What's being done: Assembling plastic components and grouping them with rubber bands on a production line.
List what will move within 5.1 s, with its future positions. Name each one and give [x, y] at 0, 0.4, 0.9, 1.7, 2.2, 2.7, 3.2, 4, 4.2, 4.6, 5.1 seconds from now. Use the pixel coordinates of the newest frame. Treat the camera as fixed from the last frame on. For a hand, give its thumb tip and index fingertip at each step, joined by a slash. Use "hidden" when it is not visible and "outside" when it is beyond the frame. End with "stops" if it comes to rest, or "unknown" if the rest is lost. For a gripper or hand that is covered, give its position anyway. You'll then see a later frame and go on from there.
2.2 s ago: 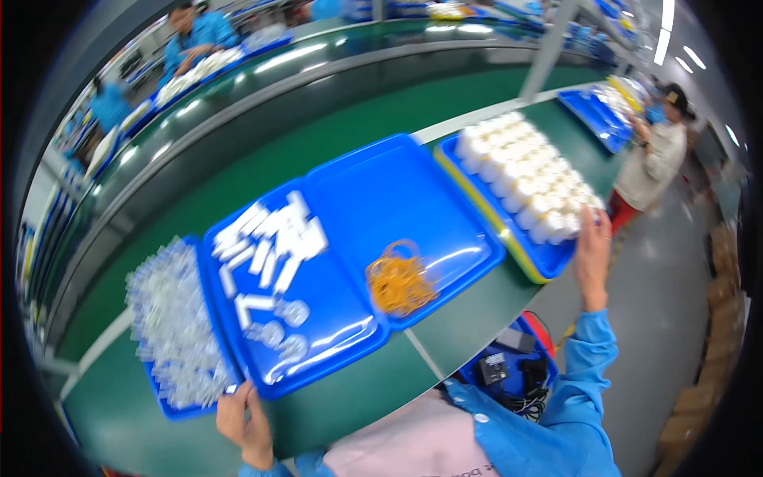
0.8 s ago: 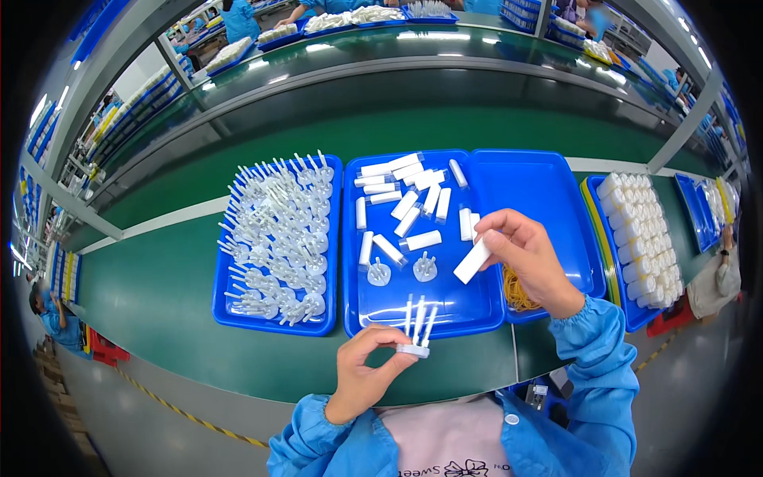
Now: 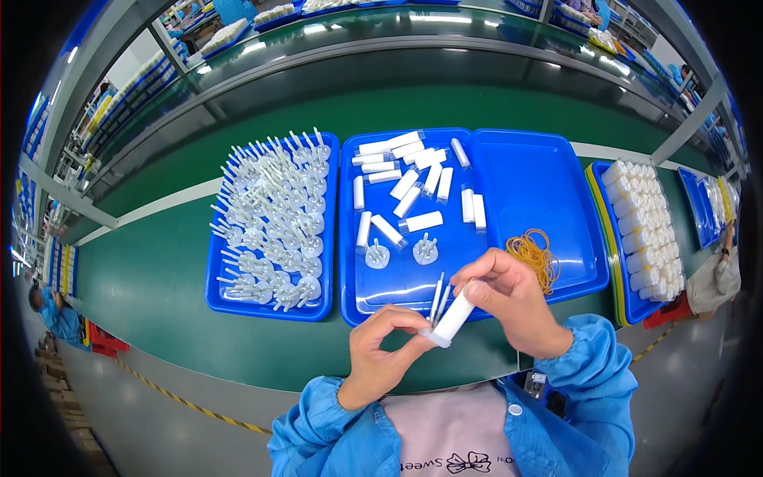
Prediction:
clear pronged plastic base: [436, 337] [419, 316] [421, 328] [430, 336] [394, 316] [413, 334] [412, 337] [402, 332] [394, 314] [388, 320] [427, 328]
white plastic cartridge: [454, 315] [422, 285] [438, 299] [419, 293] [408, 289] [428, 308] [428, 308] [429, 310] [419, 282] hidden hidden
white plastic cartridge: [479, 211] [475, 212] [469, 236] [447, 303] [430, 301] [415, 299] [413, 299] hidden hidden hidden hidden
white plastic cartridge: [467, 206] [467, 206] [467, 206] [467, 206] [419, 219] [428, 245] [430, 251] [409, 302] [402, 282] [397, 289] [442, 300]
white plastic cartridge: [445, 184] [445, 184] [445, 184] [445, 184] [445, 184] [445, 184] [445, 184] [445, 184] [445, 184] [448, 208] [451, 240]
left hand: [430, 337]/[423, 322] [414, 321]/[405, 307] [412, 328]/[415, 318] [422, 332]/[425, 320] [391, 319]/[388, 306] [405, 338]/[412, 326] [403, 342]/[412, 328] [399, 322]/[388, 307] [387, 316]/[379, 302] [382, 319]/[380, 307] [407, 346]/[429, 326]
right hand: [469, 283]/[465, 276] [474, 219]/[470, 193] [490, 219]/[478, 213] [466, 287]/[454, 274] [418, 211]/[408, 199] [441, 217]/[421, 211] [439, 225]/[418, 219] [423, 286]/[400, 267] [443, 205]/[429, 187] [464, 183]/[456, 180] [457, 198]/[453, 200]

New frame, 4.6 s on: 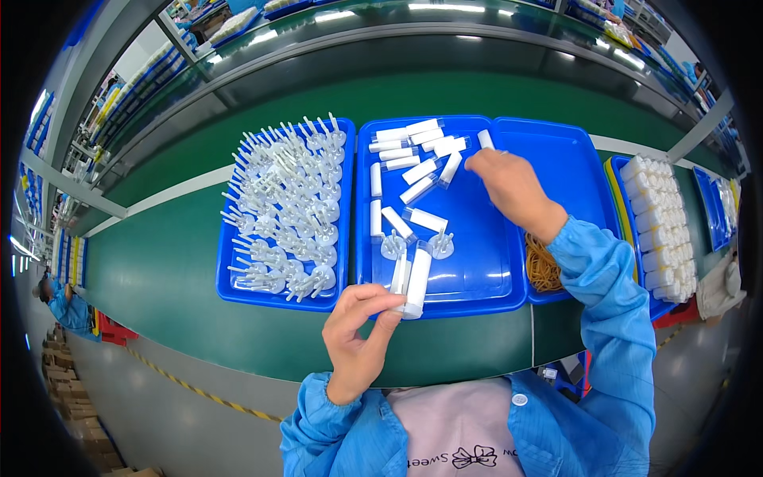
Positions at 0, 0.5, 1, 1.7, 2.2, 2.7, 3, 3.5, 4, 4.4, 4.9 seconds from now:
clear pronged plastic base: [407, 311] [446, 321] [448, 327] [454, 338] [470, 350] [431, 346] [419, 344] [415, 324] [457, 342] [405, 320] [431, 331]
white plastic cartridge: [418, 280] [465, 293] [468, 302] [480, 313] hidden hidden hidden hidden hidden hidden hidden
white plastic cartridge: [471, 197] [474, 231] [471, 246] [468, 302] [475, 332] [432, 318] [419, 314] [421, 317] [465, 340] [412, 312] [444, 332]
orange rubber band: hidden hidden hidden hidden hidden hidden [550, 227] [568, 212] [506, 309] [467, 332] hidden
left hand: [400, 311]/[399, 299] [426, 340]/[450, 320] [432, 342]/[459, 330] [438, 348]/[461, 344] [484, 359]/[489, 292] [441, 334]/[451, 303] [436, 323]/[440, 294] [453, 339]/[447, 298] [481, 346]/[474, 316] [417, 335]/[411, 307] [445, 330]/[429, 270]
right hand: [486, 173]/[478, 170] [483, 189]/[478, 190] [485, 206]/[475, 207] [476, 280]/[463, 268] [502, 311]/[491, 291] [565, 215]/[568, 215] [558, 223]/[561, 221] [578, 202]/[577, 182] [505, 316]/[500, 285] [475, 369]/[476, 348] [473, 355]/[457, 308]

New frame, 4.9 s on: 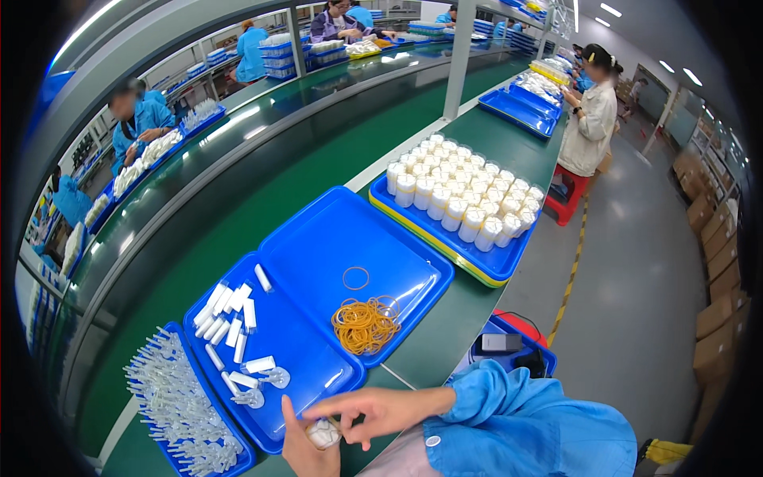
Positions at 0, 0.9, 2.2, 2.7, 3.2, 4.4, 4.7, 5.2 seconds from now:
clear pronged plastic base: [323, 435] [519, 235] hidden hidden hidden hidden hidden hidden
clear pronged plastic base: [277, 377] [268, 362] [296, 448] [309, 449] [309, 458] [264, 452] [266, 451] [285, 472]
white plastic cartridge: [323, 433] [522, 230] hidden hidden hidden hidden hidden hidden
white plastic cartridge: [260, 364] hidden [256, 365] [278, 395] [300, 438] [248, 434] [249, 431] [282, 446]
white plastic cartridge: [243, 379] [243, 379] [243, 379] [243, 379] [243, 379] [243, 379] [250, 374] [223, 409]
left hand: [338, 425]/[279, 401] [274, 379]/[260, 367] [307, 450]/[292, 447] [315, 448]/[305, 442] [313, 452]/[300, 448] [274, 455]/[259, 452] [271, 453]/[257, 449] [290, 469]/[281, 466]
right hand: [349, 437]/[307, 417] [513, 237]/[526, 217] [268, 365]/[245, 349] [278, 377]/[271, 367] [295, 432]/[283, 415] [260, 341]/[248, 335] [277, 355]/[262, 353] [237, 377]/[241, 382]

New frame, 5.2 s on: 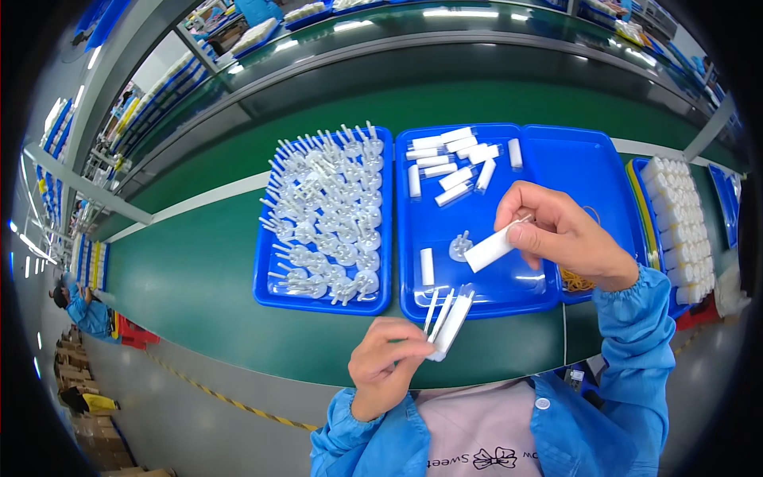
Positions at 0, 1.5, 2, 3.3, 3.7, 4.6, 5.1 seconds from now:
clear pronged plastic base: [434, 352] [384, 338] [434, 345] [440, 349] [443, 341] [481, 359] [483, 367]
white plastic cartridge: [491, 249] [392, 307] [458, 319] hidden hidden hidden hidden
white plastic cartridge: [427, 266] [419, 242] [458, 276] [454, 320] [455, 313] hidden hidden
white plastic cartridge: [452, 194] [452, 194] [452, 194] [460, 262] [456, 272] [490, 340] [487, 343]
left hand: [425, 348]/[430, 342] [378, 340]/[375, 331] [425, 346]/[437, 340] [431, 347]/[436, 340] [433, 343]/[442, 340] [463, 365]/[444, 313] [487, 339]/[500, 336]
right hand: [508, 225]/[490, 232] [433, 254]/[426, 246] [458, 270]/[455, 270] [475, 254]/[463, 246] [474, 261]/[458, 257] [484, 336]/[468, 325] [592, 226]/[595, 218]

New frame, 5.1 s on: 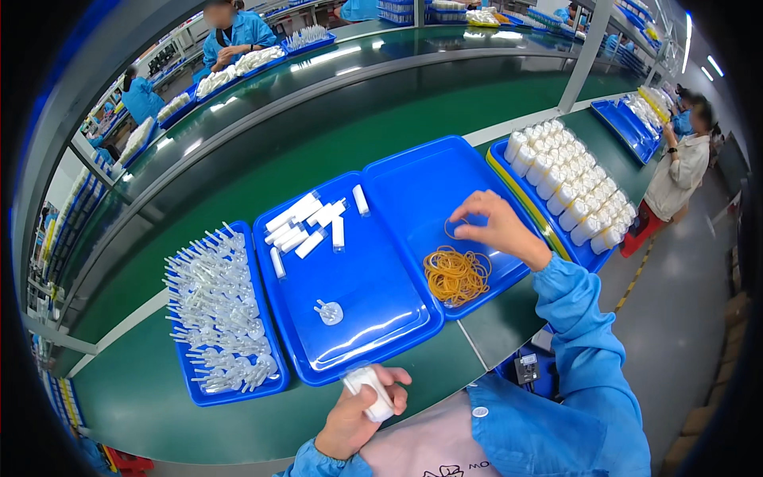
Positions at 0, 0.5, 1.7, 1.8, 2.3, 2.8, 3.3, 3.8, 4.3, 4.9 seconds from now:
clear pronged plastic base: [380, 409] [353, 378] [327, 359] [327, 362] [383, 367] [601, 252] hidden hidden hidden hidden
clear pronged plastic base: [330, 312] [330, 312] [330, 312] [330, 312] [330, 312] [328, 310] [321, 309] [330, 318] [343, 328] [343, 328]
white plastic cartridge: [367, 390] [354, 374] [321, 353] [320, 356] [384, 364] [613, 244] hidden hidden hidden hidden
orange rubber band: [457, 228] hidden [380, 336] hidden hidden hidden hidden hidden hidden hidden
blue tray of bundled assemblies: [565, 191] [565, 191] [565, 191] [565, 191] [565, 191] [565, 191] [556, 190] [559, 188] [580, 161] [345, 269]
left hand: [367, 387]/[390, 376] [393, 380]/[368, 340] [352, 367]/[347, 336] [319, 365]/[343, 325] [400, 362]/[357, 320] [331, 330]/[324, 308] [324, 324]/[321, 313] [335, 335]/[329, 323] [357, 348]/[348, 335] [195, 445]/[222, 401]
right hand: [459, 234]/[460, 225] [442, 238]/[448, 233] [415, 361]/[416, 350] [432, 389]/[426, 377] [398, 379]/[374, 346] [602, 259]/[610, 235] [607, 249]/[601, 264] [611, 243]/[607, 250] [633, 212]/[629, 198] [512, 259]/[479, 242]

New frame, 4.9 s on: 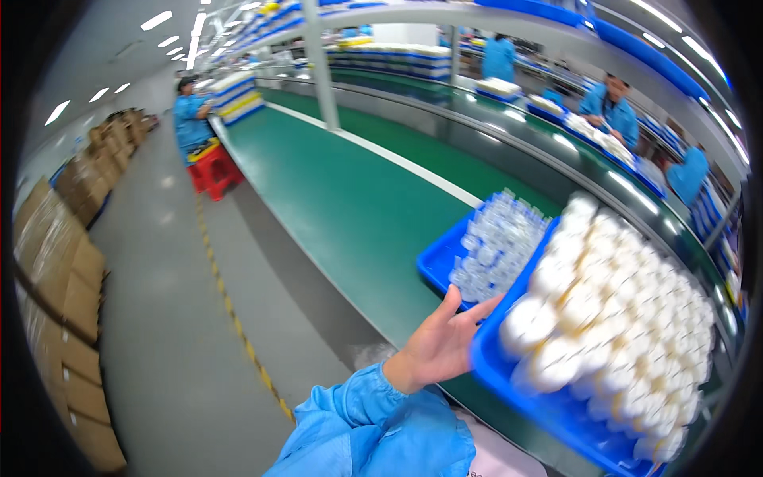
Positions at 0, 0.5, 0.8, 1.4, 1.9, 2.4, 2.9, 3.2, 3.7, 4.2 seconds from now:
clear pronged plastic base: [561, 356] [561, 356] [561, 356] [561, 356] [561, 356] [561, 356] [570, 335] [576, 316] [565, 361] [552, 391]
white plastic cartridge: hidden hidden hidden hidden hidden hidden hidden [563, 350] [584, 348] [577, 369]
white plastic cartridge: hidden hidden hidden hidden hidden hidden hidden hidden [605, 322] [601, 403]
blue tray of bundled assemblies: [602, 334] [450, 305] [345, 221] [326, 167] [335, 167] stops
left hand: [450, 285]/[509, 298] [320, 309]/[344, 300] [263, 259]/[282, 244] [267, 186]/[281, 185] [288, 183]/[276, 179] [541, 372]/[542, 367] [554, 356]/[564, 339] [571, 329]/[576, 318] [555, 362]/[555, 357] [545, 389]/[542, 386]
right hand: [669, 398]/[665, 382] [632, 321]/[618, 317] [636, 360]/[636, 359] [624, 378]/[617, 378] [614, 384]/[602, 378] [609, 298]/[609, 286] [568, 352]/[570, 337] [574, 355]/[575, 348] [606, 329]/[607, 320] [605, 406]/[602, 390]

